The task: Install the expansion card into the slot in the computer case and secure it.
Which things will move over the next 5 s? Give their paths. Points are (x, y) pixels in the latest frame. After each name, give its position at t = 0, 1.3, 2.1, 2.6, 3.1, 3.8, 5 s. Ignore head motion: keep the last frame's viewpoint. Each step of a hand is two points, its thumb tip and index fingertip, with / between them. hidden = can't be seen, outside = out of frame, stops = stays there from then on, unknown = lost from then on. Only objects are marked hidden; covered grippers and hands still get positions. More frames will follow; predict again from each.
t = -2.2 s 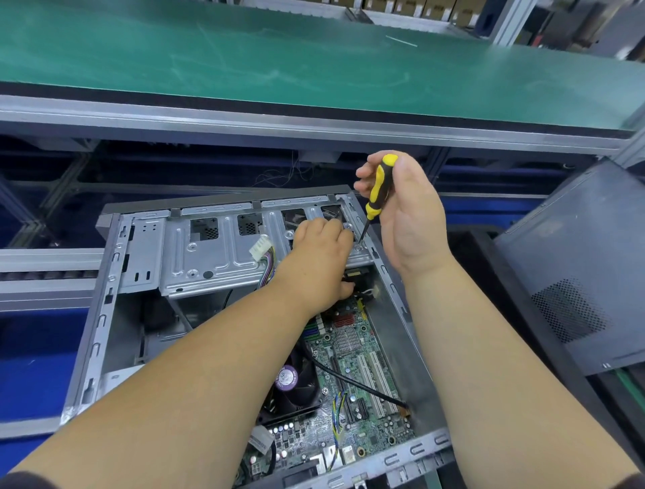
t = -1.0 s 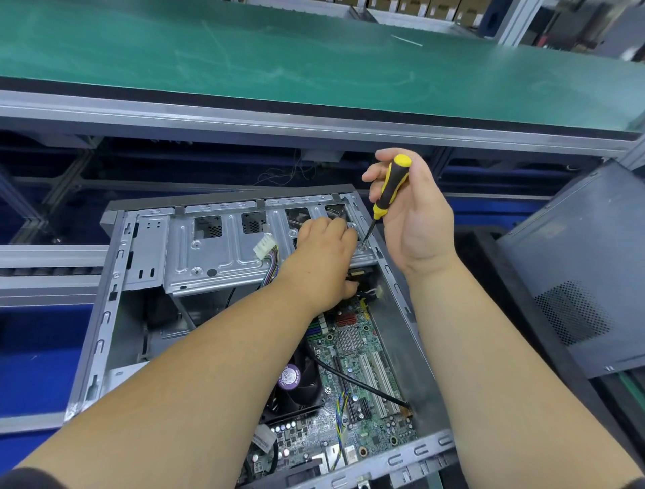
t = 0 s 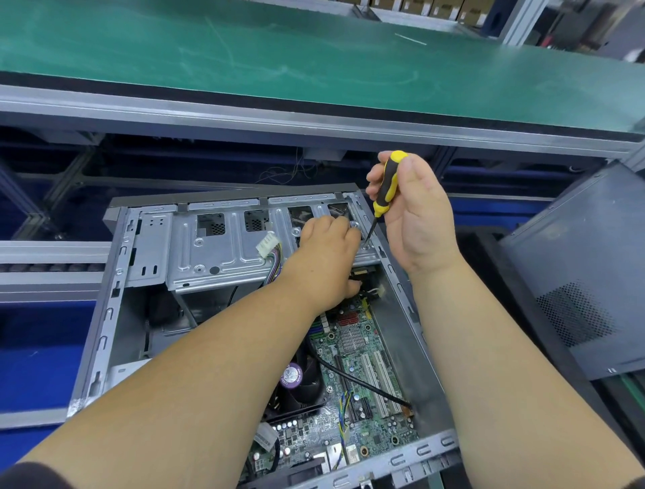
yellow and black screwdriver: (386, 193) (580, 265) (575, 333) (516, 373) (472, 329) (445, 317) outside
left hand: (364, 283)/(353, 241) (461, 284)/(456, 282) (499, 358)/(508, 325) (447, 413)/(441, 386) (446, 411)/(436, 379) (445, 410)/(437, 378) (563, 327)/(569, 337)
right hand: (401, 163)/(377, 161) (588, 251)/(607, 251) (578, 316)/(582, 325) (518, 360)/(519, 365) (475, 334)/(470, 321) (450, 320)/(447, 321) outside

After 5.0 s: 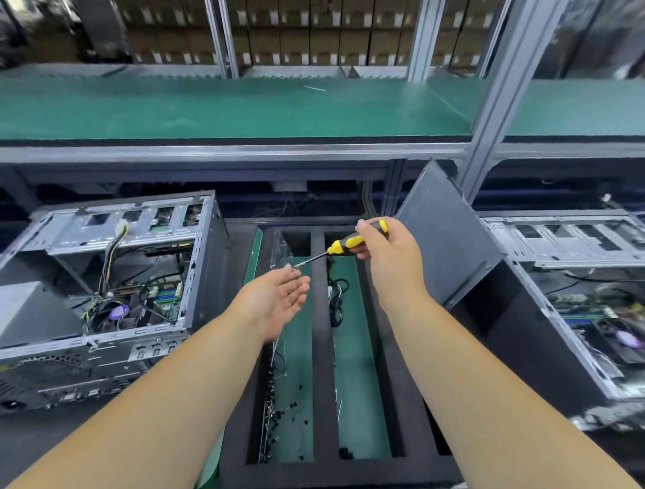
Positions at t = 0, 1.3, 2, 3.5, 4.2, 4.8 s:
yellow and black screwdriver: (346, 243) (164, 192) (148, 142) (131, 174) (133, 170) (127, 174)
small silver screw: (295, 267) (123, 230) (112, 183) (137, 213) hidden hidden
left hand: (291, 267)/(299, 275) (127, 233)/(128, 230) (100, 177)/(113, 174) (136, 215)/(151, 213) (138, 216)/(153, 216) (141, 219)/(154, 216)
right hand: (361, 223)/(359, 235) (170, 168)/(175, 170) (146, 128)/(160, 116) (131, 174)/(124, 150) (125, 168)/(123, 152) (131, 151)/(116, 156)

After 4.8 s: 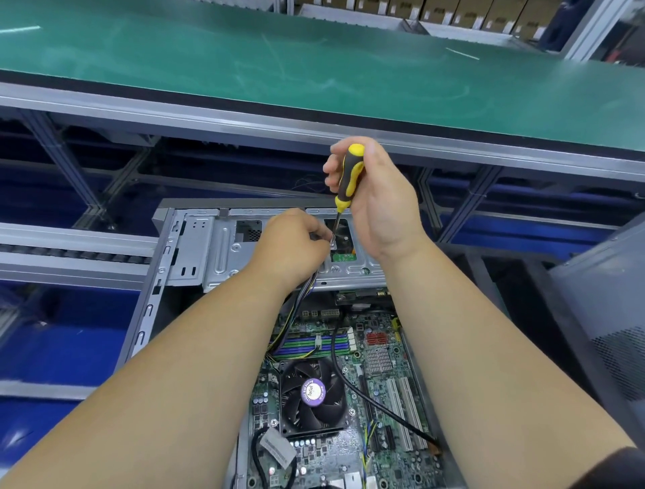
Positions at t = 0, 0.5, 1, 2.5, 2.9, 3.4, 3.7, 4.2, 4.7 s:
right hand: (366, 148)/(336, 152) (352, 154)/(335, 155) (351, 158)/(335, 159) (337, 169)/(339, 161) (339, 169)/(336, 161) (341, 169)/(339, 165) (367, 158)/(332, 157) (361, 161)/(331, 161) (343, 166)/(346, 162)

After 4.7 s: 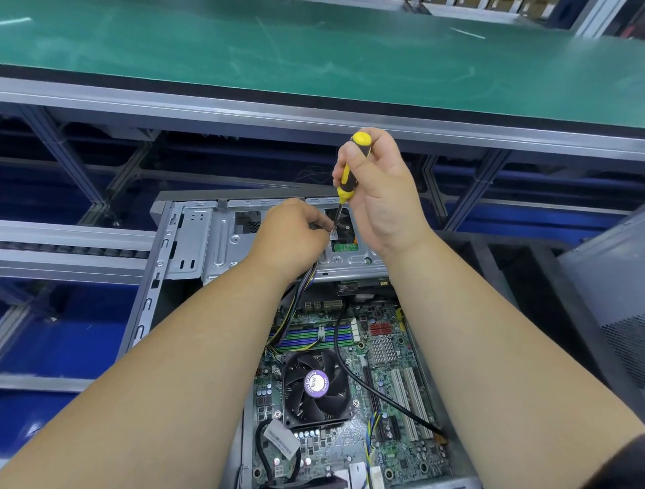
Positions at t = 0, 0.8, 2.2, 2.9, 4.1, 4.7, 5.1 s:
yellow and black screwdriver: (350, 176) (342, 177) (640, 292) (586, 388) (543, 424) (566, 394) (551, 395)
small silver screw: hidden hidden hidden hidden hidden (519, 438) (502, 437)
left hand: (316, 229)/(335, 224) (317, 229)/(333, 226) outside (502, 434)/(511, 408) (466, 445)/(483, 415) (525, 450)/(506, 416) (507, 437)/(496, 439)
right hand: (342, 152)/(346, 148) (343, 146)/(329, 143) outside (599, 369)/(592, 373) (539, 411)/(546, 407) (582, 370)/(584, 377) (568, 374)/(567, 374)

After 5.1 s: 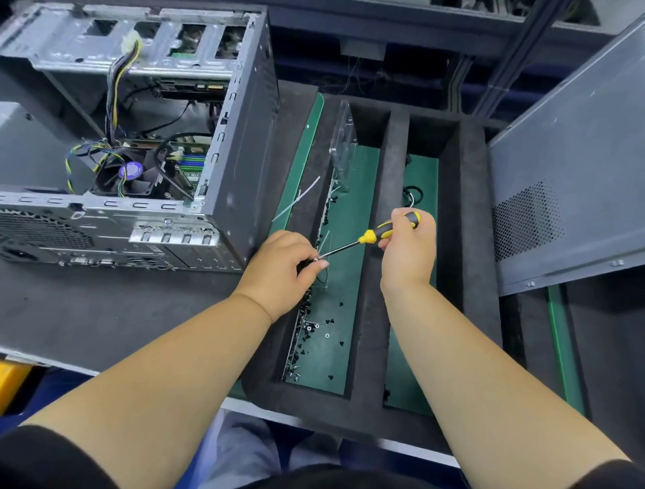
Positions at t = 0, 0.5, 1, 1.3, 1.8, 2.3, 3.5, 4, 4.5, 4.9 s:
yellow and black screwdriver: (378, 233) (402, 184) (480, 20) outside outside outside outside outside outside outside
small silver screw: (316, 259) (332, 205) (350, 73) (303, 30) (173, 3) outside hidden hidden hidden hidden
left hand: (322, 261)/(315, 263) (319, 255)/(338, 251) (331, 80)/(348, 74) (289, 38)/(301, 35) (183, 17)/(188, 18) outside (240, 38)/(242, 36) stops
right hand: (401, 216)/(397, 214) (432, 168)/(428, 164) outside outside outside outside outside outside outside outside

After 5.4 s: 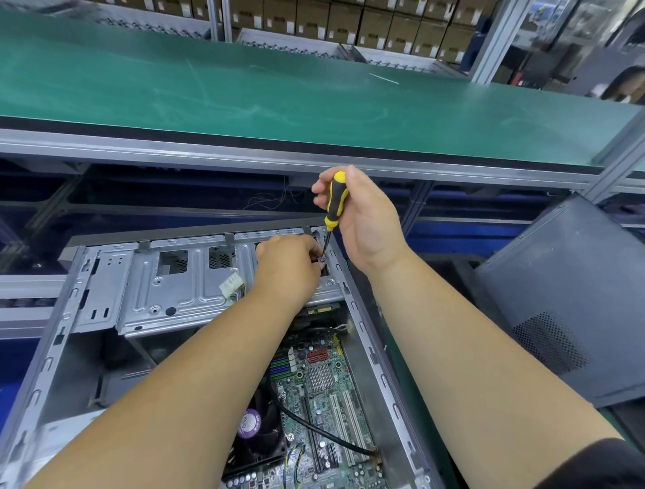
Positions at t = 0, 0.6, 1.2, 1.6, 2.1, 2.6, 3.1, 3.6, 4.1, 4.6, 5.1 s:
yellow and black screwdriver: (335, 207) (333, 207) (335, 210) (333, 209) (332, 213) (332, 213) (333, 211) (333, 211) (331, 211) (388, 204) (477, 283)
left hand: (321, 255)/(320, 247) (321, 254)/(319, 248) (321, 254)/(320, 250) (321, 254)/(321, 249) (321, 254)/(320, 249) (321, 254)/(320, 251) (320, 254)/(320, 247) (321, 254)/(321, 248) (320, 254)/(320, 247) (305, 246)/(326, 233) (408, 300)/(432, 293)
right hand: (347, 172)/(322, 180) (336, 175)/(322, 180) (327, 180)/(329, 185) (338, 180)/(322, 184) (325, 181)/(325, 186) (323, 183)/(329, 186) (326, 180)/(326, 186) (332, 181)/(333, 186) (324, 181)/(339, 190) (421, 177)/(417, 203) (461, 314)/(463, 302)

